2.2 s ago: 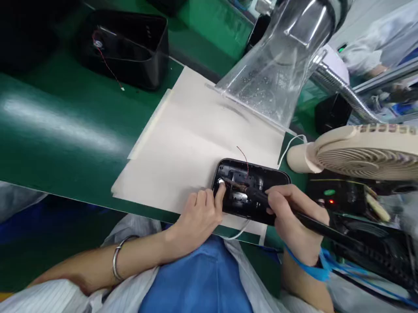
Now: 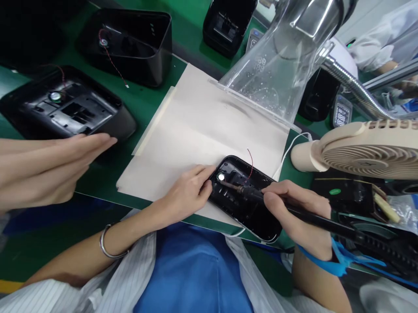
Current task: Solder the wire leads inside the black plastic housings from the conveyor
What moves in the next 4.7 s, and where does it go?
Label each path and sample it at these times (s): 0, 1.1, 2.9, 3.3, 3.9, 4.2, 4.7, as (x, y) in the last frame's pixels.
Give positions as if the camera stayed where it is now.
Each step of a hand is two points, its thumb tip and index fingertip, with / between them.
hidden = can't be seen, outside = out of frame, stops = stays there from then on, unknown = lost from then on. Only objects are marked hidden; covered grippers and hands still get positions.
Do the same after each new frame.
black soldering iron: (310, 217) (303, 198) (326, 186) (311, 187) (311, 198) (322, 216) (380, 277)
black plastic housing: (247, 197) (247, 200) hidden outside outside outside outside
black plastic housing: (72, 106) (72, 106) (72, 106) (72, 106) (72, 106) (91, 91) (238, 184)
right hand: (266, 192)/(266, 204) (267, 185)/(269, 197) (324, 179)/(322, 171) (311, 180)/(296, 170) (303, 197)/(306, 181) (301, 218)/(316, 204) (376, 264)/(406, 253)

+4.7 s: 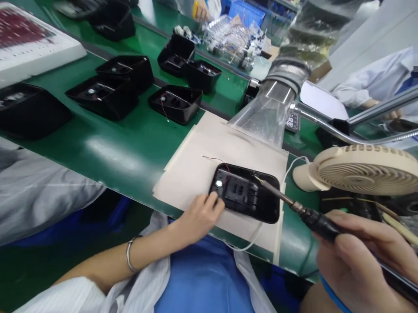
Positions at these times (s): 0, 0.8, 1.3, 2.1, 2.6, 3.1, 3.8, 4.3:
black soldering iron: (336, 235) (314, 216) (295, 212) (294, 205) (295, 203) (312, 207) (297, 206) (296, 201)
black plastic housing: (246, 193) (257, 201) (256, 198) (256, 199) (256, 199) (256, 197) (252, 211) (252, 212)
left hand: (213, 207)/(218, 202) (235, 213)/(230, 187) (232, 209)/(229, 191) (231, 210)/(229, 191) (229, 211)/(228, 191) (233, 207)/(222, 185) (220, 185)/(229, 178) (220, 185)/(229, 179)
right hand: (334, 228)/(344, 214) (298, 205)/(297, 204) (264, 192)/(262, 199) (261, 190)/(261, 199) (262, 190)/(263, 198) (298, 195)/(290, 196) (262, 192)/(261, 201) (263, 189)/(264, 199)

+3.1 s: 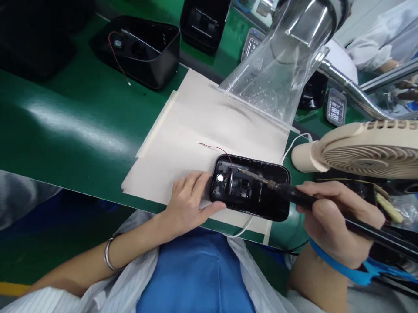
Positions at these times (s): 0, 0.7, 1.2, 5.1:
black soldering iron: (327, 211) (306, 208) (302, 199) hidden
black plastic housing: (250, 187) (245, 203) (245, 204) hidden
black plastic housing: hidden hidden (83, 107) (245, 200)
left hand: (223, 202)/(211, 175) (208, 176)/(219, 167) (208, 176)/(219, 167) (214, 216)/(213, 201)
right hand: (309, 195)/(296, 192) (261, 187)/(258, 197) (261, 182)/(261, 193) unknown

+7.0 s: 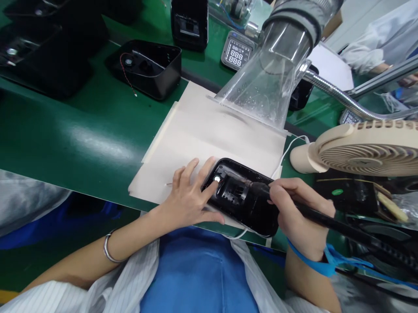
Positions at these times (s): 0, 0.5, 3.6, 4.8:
black soldering iron: (310, 213) (299, 207) (285, 222) (290, 195)
left hand: (228, 221)/(218, 182) (226, 218)/(216, 180) (199, 170)/(199, 161) (210, 174)/(224, 162)
right hand: (272, 186)/(268, 193) (256, 182)/(254, 193) (280, 218)/(277, 215) (253, 183)/(261, 196)

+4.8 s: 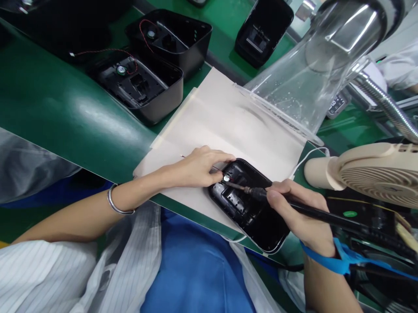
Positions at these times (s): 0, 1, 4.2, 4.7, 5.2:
black soldering iron: (310, 211) (308, 207) hidden hidden outside
black plastic housing: (250, 204) (251, 204) outside stops
black plastic housing: hidden hidden (45, 124) (54, 156) (240, 184)

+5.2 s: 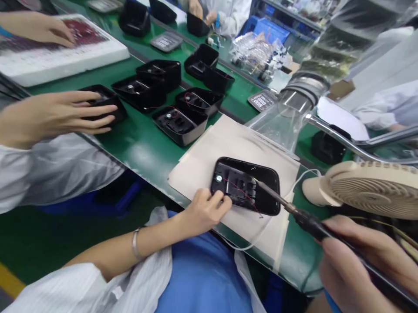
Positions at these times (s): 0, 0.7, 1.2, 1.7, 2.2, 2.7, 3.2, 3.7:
black soldering iron: (333, 241) (312, 208) (307, 206) (305, 207) (305, 209) (311, 205) (306, 205) (306, 203)
black plastic housing: (246, 186) (266, 192) (265, 192) (266, 192) (265, 192) (265, 193) (260, 202) (261, 201)
left hand: (219, 202)/(225, 201) (243, 210)/(240, 186) (242, 208)/(240, 186) (244, 206)/(240, 184) (243, 207)/(240, 185) (232, 182)/(238, 179) (230, 181)/(238, 176) (231, 180)/(241, 175)
right hand: (315, 235)/(324, 225) (275, 188)/(272, 193) (274, 187)/(271, 193) (273, 189)/(272, 195) (273, 190)/(271, 195) (285, 193)/(282, 195) (273, 190)/(271, 196) (276, 191)/(275, 196)

